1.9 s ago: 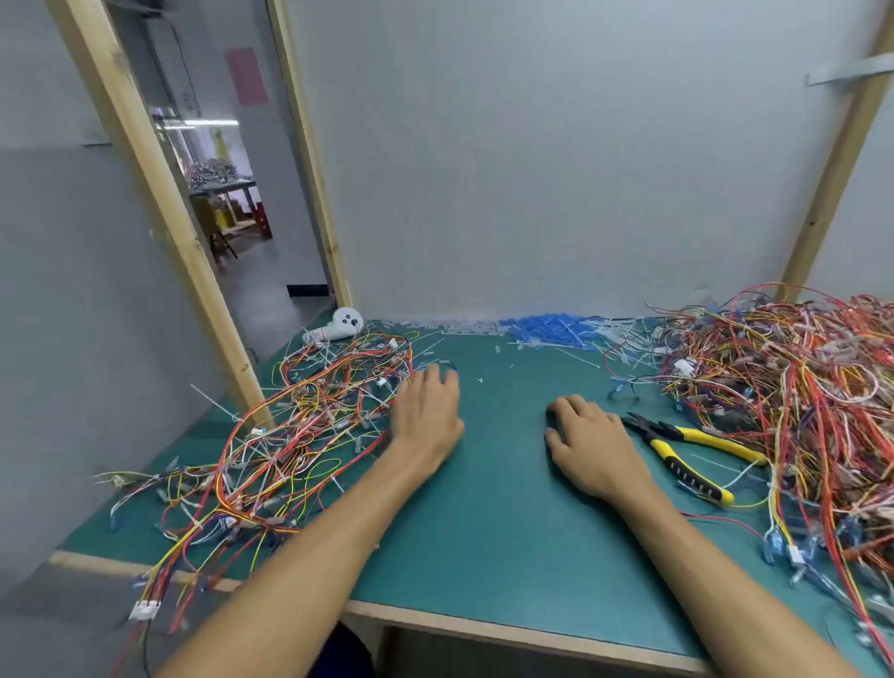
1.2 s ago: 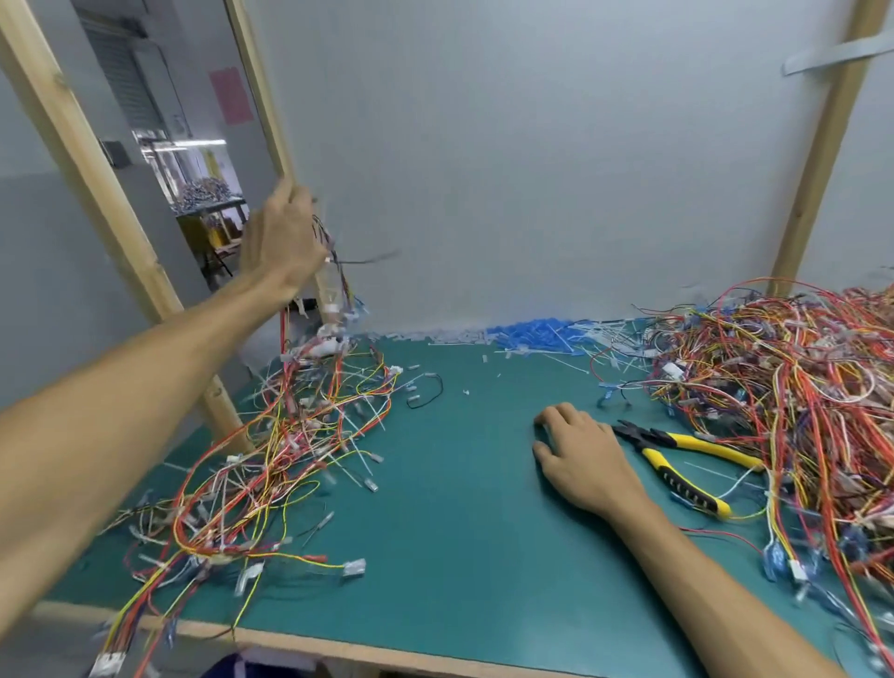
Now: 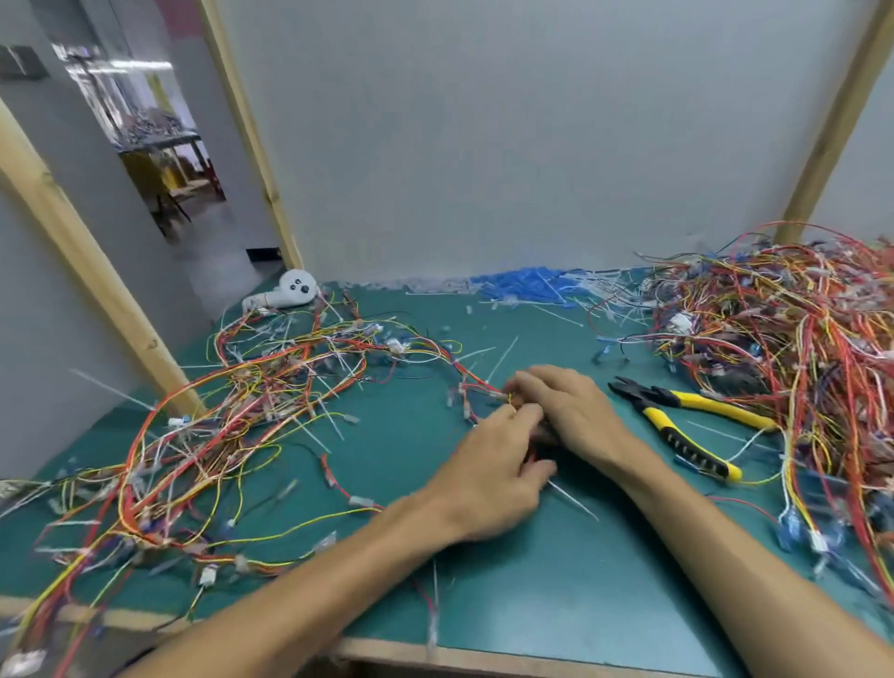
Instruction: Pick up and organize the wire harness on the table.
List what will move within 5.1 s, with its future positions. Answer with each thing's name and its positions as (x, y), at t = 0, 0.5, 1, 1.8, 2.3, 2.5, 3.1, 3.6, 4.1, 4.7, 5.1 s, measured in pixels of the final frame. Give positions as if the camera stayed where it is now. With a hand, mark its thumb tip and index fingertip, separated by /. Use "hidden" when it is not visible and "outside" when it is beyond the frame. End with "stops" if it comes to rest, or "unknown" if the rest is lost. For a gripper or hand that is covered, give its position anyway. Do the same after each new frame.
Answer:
multicolored wire harness with zip ties: (500, 398) (526, 395) (547, 362) (503, 392) (585, 333) (572, 337) (549, 349) (580, 332) (551, 349) (574, 329) (530, 365)
left hand: (542, 463)/(542, 437) (397, 349)/(406, 318) (422, 351)/(401, 317) (369, 321)/(381, 315) (379, 343)/(352, 293) (410, 365)/(420, 311) (415, 352)/(417, 359) (404, 336)/(405, 345) (399, 317)/(400, 328) (379, 304)/(386, 314) (369, 303)/(375, 313)
right hand: (515, 372)/(512, 402) (533, 382)/(541, 388) (574, 364)/(568, 368) (514, 388)/(508, 398) (609, 322)/(593, 333) (594, 324)/(577, 336) (563, 342)/(550, 357) (593, 328)/(580, 349) (559, 348)/(551, 368) (579, 336)/(569, 352) (541, 361)/(534, 380)

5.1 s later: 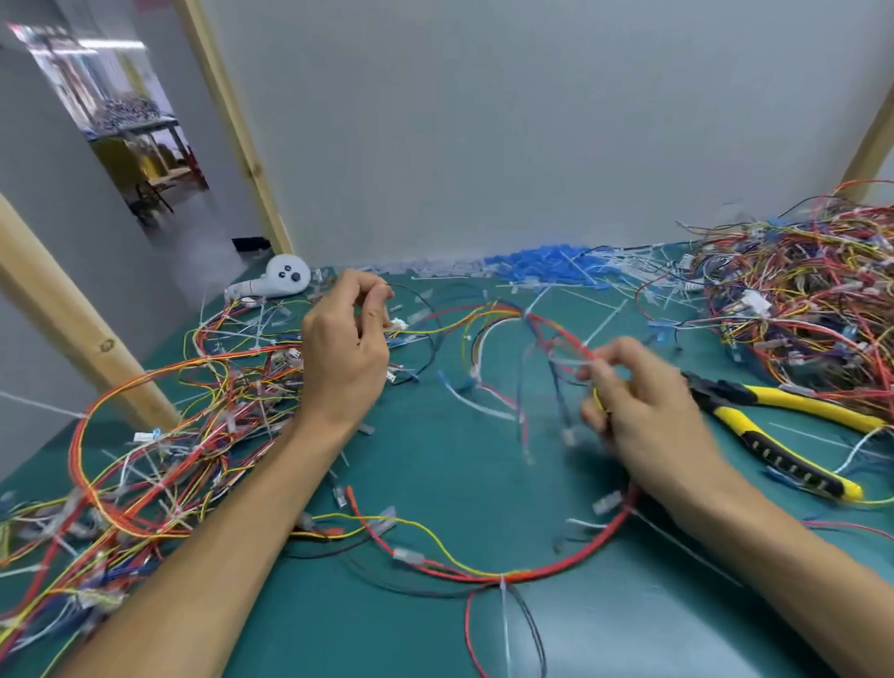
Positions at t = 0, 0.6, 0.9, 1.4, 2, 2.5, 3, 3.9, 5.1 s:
multicolored wire harness with zip ties: (587, 361) (677, 322) (688, 323) (620, 335) (610, 331) (641, 325) (686, 301) (702, 308) (693, 390)
left hand: (377, 288)/(385, 301) (407, 379)/(420, 375) (362, 357)/(377, 360) (466, 380)/(448, 339) (444, 338)/(459, 336) (379, 276)/(386, 298) (392, 293)/(394, 317) (420, 331)/(414, 359) (427, 355)/(442, 317)
right hand: (593, 355)/(587, 379) (712, 310)/(694, 323) (721, 305)/(706, 320) (627, 319)/(611, 344) (623, 319)/(609, 345) (656, 315)/(637, 329) (721, 294)/(697, 315) (747, 287)/(715, 327) (669, 375)/(624, 371)

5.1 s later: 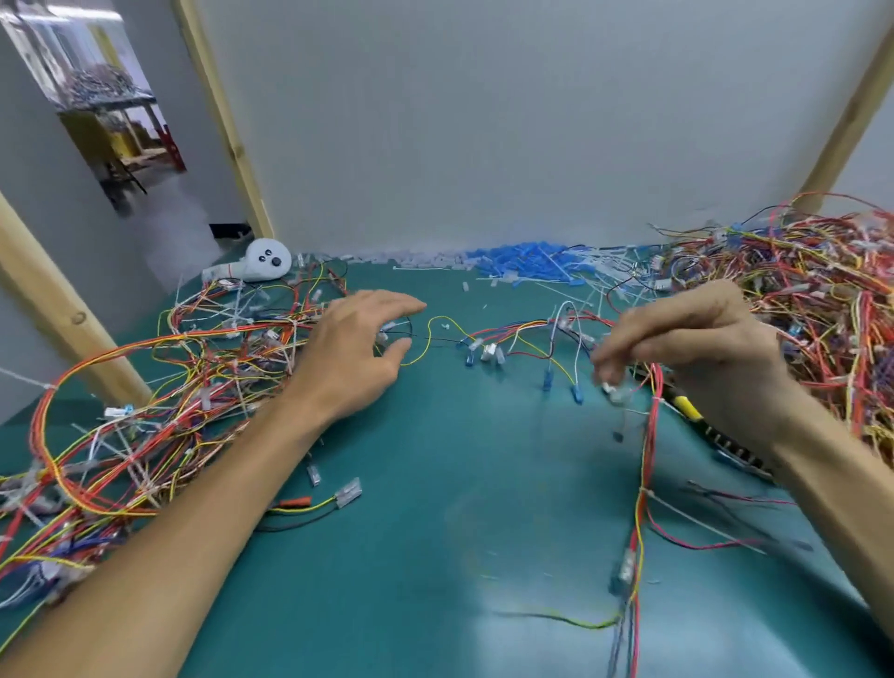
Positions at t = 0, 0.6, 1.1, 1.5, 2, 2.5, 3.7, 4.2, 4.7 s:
multicolored wire harness with zip ties: (651, 375) (623, 379) (602, 389) (617, 385) (626, 403) (533, 435) hidden hidden hidden
left hand: (405, 341)/(421, 304) (417, 304)/(414, 336) (365, 279)/(356, 293) (435, 327)/(444, 338) (439, 323)/(433, 358) (438, 310)/(444, 340) unknown
right hand: (630, 361)/(590, 356) (495, 425)/(485, 367) (558, 325)/(573, 347) (577, 315)/(582, 325) (646, 300)/(566, 304) (496, 433)/(507, 417) unknown

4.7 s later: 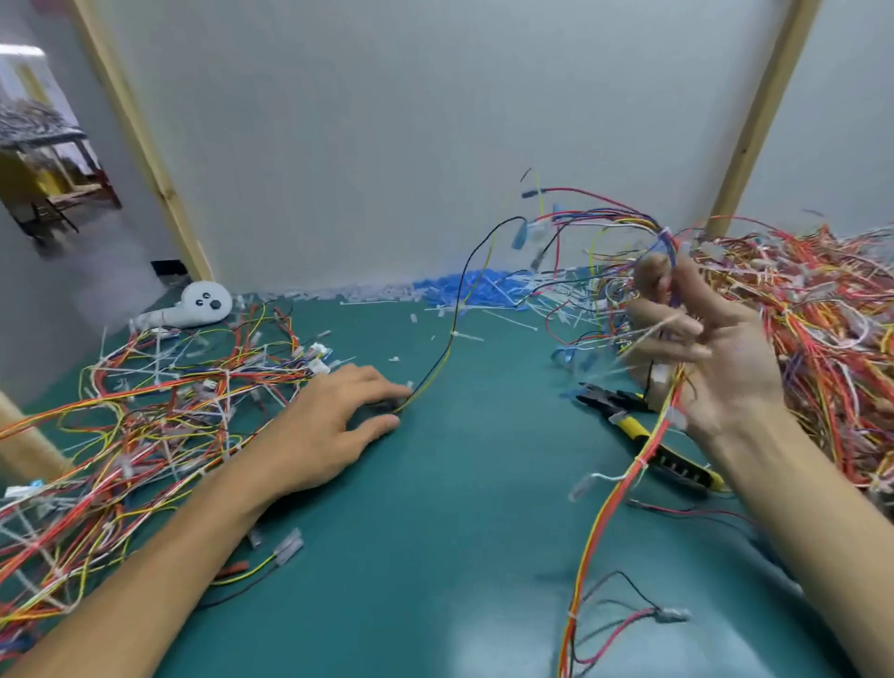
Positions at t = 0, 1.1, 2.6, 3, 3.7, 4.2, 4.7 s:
multicolored wire harness with zip ties: hidden (639, 407) (519, 414) (490, 426) (510, 447) (517, 458) (477, 443)

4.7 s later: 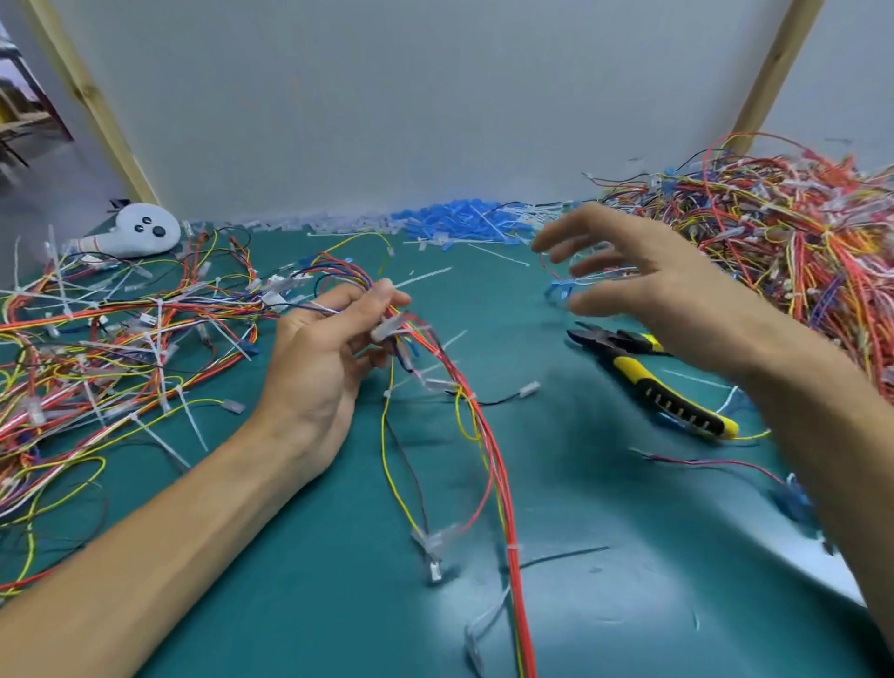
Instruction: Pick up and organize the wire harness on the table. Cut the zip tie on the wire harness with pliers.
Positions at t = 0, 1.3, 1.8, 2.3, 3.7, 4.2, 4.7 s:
multicolored wire harness with zip ties: (458, 384) (469, 377) (463, 366) (458, 355) (467, 361) (455, 367) (467, 362)
yellow and black cutting pliers: (645, 363) (503, 315) (486, 307) (461, 331) (473, 358) (457, 342) (461, 354)
left hand: (389, 289)/(408, 305) (411, 312)/(405, 260) (402, 300)/(391, 246) (411, 300)/(400, 236) (400, 307)/(389, 277) (406, 302)/(390, 273) (402, 308)/(393, 285)
right hand: (568, 308)/(537, 257) (502, 284)/(490, 330) (492, 290)/(482, 335) (455, 331)/(468, 362) (468, 332)/(462, 392) (443, 346)/(488, 383) (450, 302)/(472, 402)

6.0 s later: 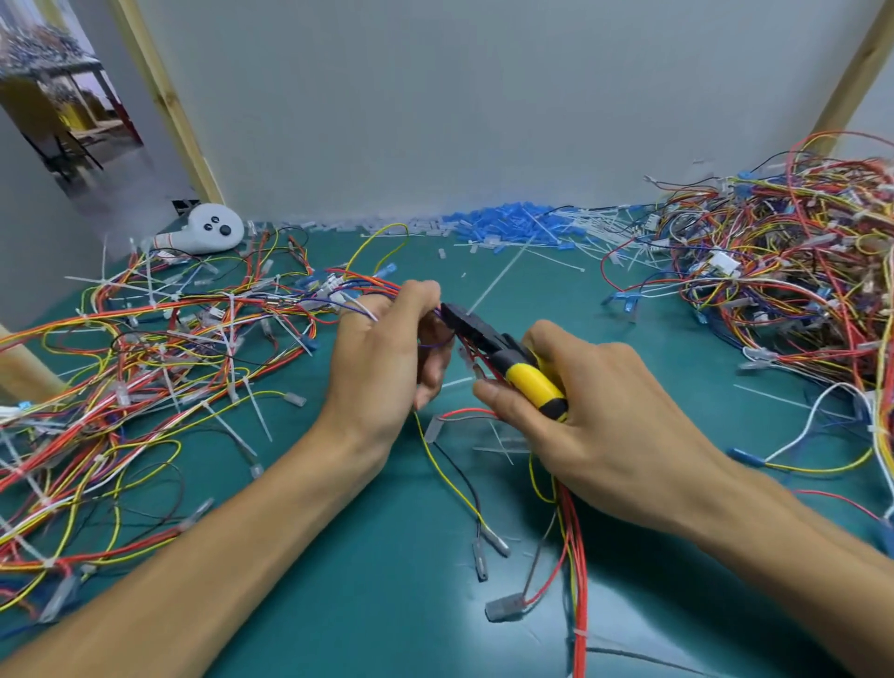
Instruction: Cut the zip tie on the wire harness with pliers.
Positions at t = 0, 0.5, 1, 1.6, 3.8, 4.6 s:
multicolored wire harness with zip ties: (496, 391) (502, 389) (503, 404) (495, 435) hidden hidden
yellow and black cutting pliers: (524, 372) (542, 365) (551, 356) (558, 371) (555, 372) (584, 393)
left hand: (432, 286)/(437, 342) (448, 279)/(426, 358) (456, 284)/(412, 361) (475, 297)/(415, 372) unknown
right hand: (476, 389)/(549, 394) (496, 386)/(557, 373) (518, 392)/(515, 339) (519, 392)/(517, 345) (550, 411)/(563, 402) (538, 442)/(537, 451)

